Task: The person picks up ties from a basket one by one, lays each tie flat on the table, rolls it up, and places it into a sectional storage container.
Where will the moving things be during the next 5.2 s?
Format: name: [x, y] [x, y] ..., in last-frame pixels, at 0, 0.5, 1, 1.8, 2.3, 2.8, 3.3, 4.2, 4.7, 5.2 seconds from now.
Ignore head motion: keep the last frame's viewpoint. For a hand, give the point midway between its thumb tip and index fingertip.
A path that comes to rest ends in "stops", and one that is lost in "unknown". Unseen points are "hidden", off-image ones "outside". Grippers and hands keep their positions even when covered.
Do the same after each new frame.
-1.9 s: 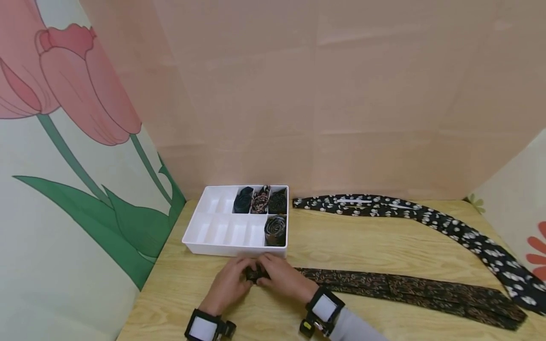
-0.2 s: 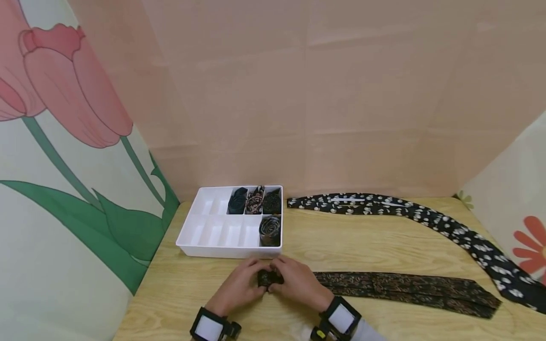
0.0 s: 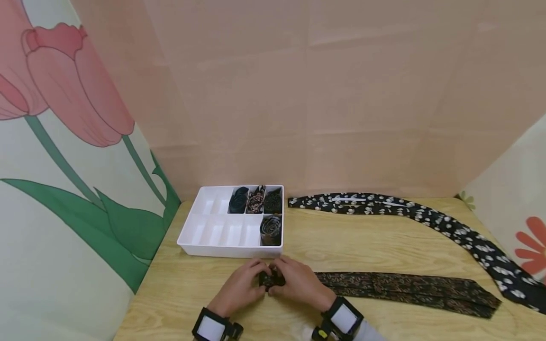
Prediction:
dark brown patterned tie: [381, 286] [381, 286] [380, 287] [377, 287] [376, 288] [370, 289] [368, 289] stops
left hand: [283, 282] [285, 281] [289, 281] [294, 282] [296, 282] [297, 284] [298, 284] [298, 287] [301, 289] [306, 291]
right hand: [284, 281] [288, 280] [291, 281] [295, 281] [298, 281] [298, 283] [299, 282] [305, 286] stops

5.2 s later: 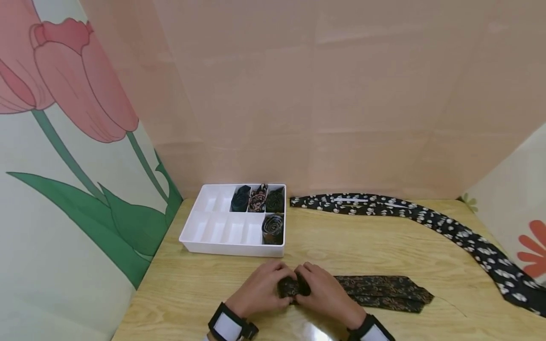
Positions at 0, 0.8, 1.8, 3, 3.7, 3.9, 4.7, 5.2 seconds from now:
dark brown patterned tie: [364, 290] [362, 289] [357, 288] [352, 289] [350, 288] [308, 294] stops
left hand: [306, 289] [309, 290] [312, 289] [317, 294] [318, 293] [319, 294] stops
right hand: [306, 287] [311, 286] [314, 287] [316, 291] [319, 293] stops

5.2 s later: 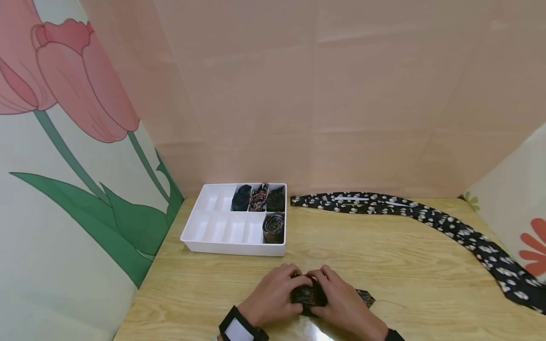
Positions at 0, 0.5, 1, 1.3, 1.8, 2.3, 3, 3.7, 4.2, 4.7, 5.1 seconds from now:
dark brown patterned tie: [308, 295] [309, 298] [312, 300] [313, 302] [313, 303] [314, 302] [310, 289] [304, 281] [294, 267] [254, 222] [250, 221]
left hand: [323, 295] [325, 297] [327, 300] [329, 300] [329, 302] [322, 289] [323, 275] [323, 281] [312, 267] [274, 219] [266, 216]
right hand: [322, 293] [323, 296] [325, 296] [325, 299] [325, 301] [331, 303] [322, 284] [322, 282] [319, 267] [302, 238] [298, 240]

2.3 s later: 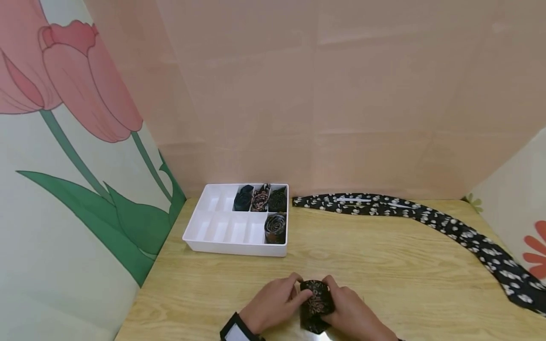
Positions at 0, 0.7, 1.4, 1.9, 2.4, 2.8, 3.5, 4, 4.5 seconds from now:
dark brown patterned tie: [316, 302] [312, 289] [305, 281] [296, 268] [256, 222] [252, 221] [257, 220] stops
left hand: [323, 290] [325, 276] [324, 281] [313, 267] [276, 219] [268, 216] [271, 221] [273, 221] [279, 224]
right hand: [333, 304] [324, 285] [323, 283] [320, 268] [304, 238] stops

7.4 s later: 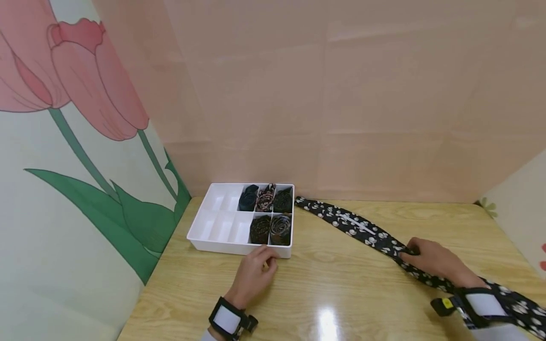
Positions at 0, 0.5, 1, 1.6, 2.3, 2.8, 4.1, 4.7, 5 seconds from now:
black tie with white flowers: [408, 259] [401, 255] [397, 274] [391, 288] [394, 312] [405, 293] [390, 285] [388, 283] [400, 290]
left hand: [290, 259] [292, 261] [295, 264] [302, 271] [305, 267] [308, 279] [263, 267] [258, 268] [254, 262]
right hand: [417, 251] [386, 227] [382, 251] [362, 256] [360, 299] [360, 304] [391, 282] [391, 276] [357, 274]

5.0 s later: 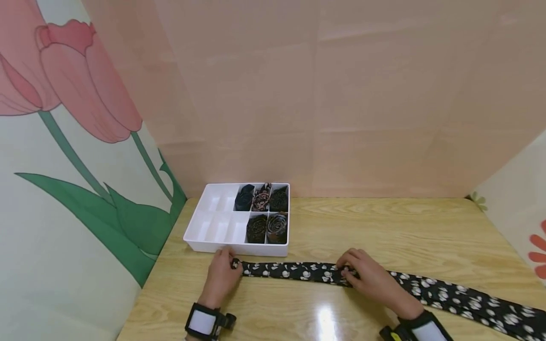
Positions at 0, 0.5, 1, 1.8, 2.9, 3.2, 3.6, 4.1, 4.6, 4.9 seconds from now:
black tie with white flowers: [395, 284] [393, 284] [398, 286] [398, 286] [399, 285] [399, 286] [402, 286] [405, 287] [408, 288] [413, 289]
left hand: [252, 262] [265, 259] [267, 265] [272, 267] [280, 271] [280, 273] [282, 273] [292, 277] [292, 276] [298, 275]
right hand: [353, 270] [318, 274] [289, 274] [281, 277] [282, 268] [282, 269] [284, 273] [293, 275] [295, 276] [299, 275]

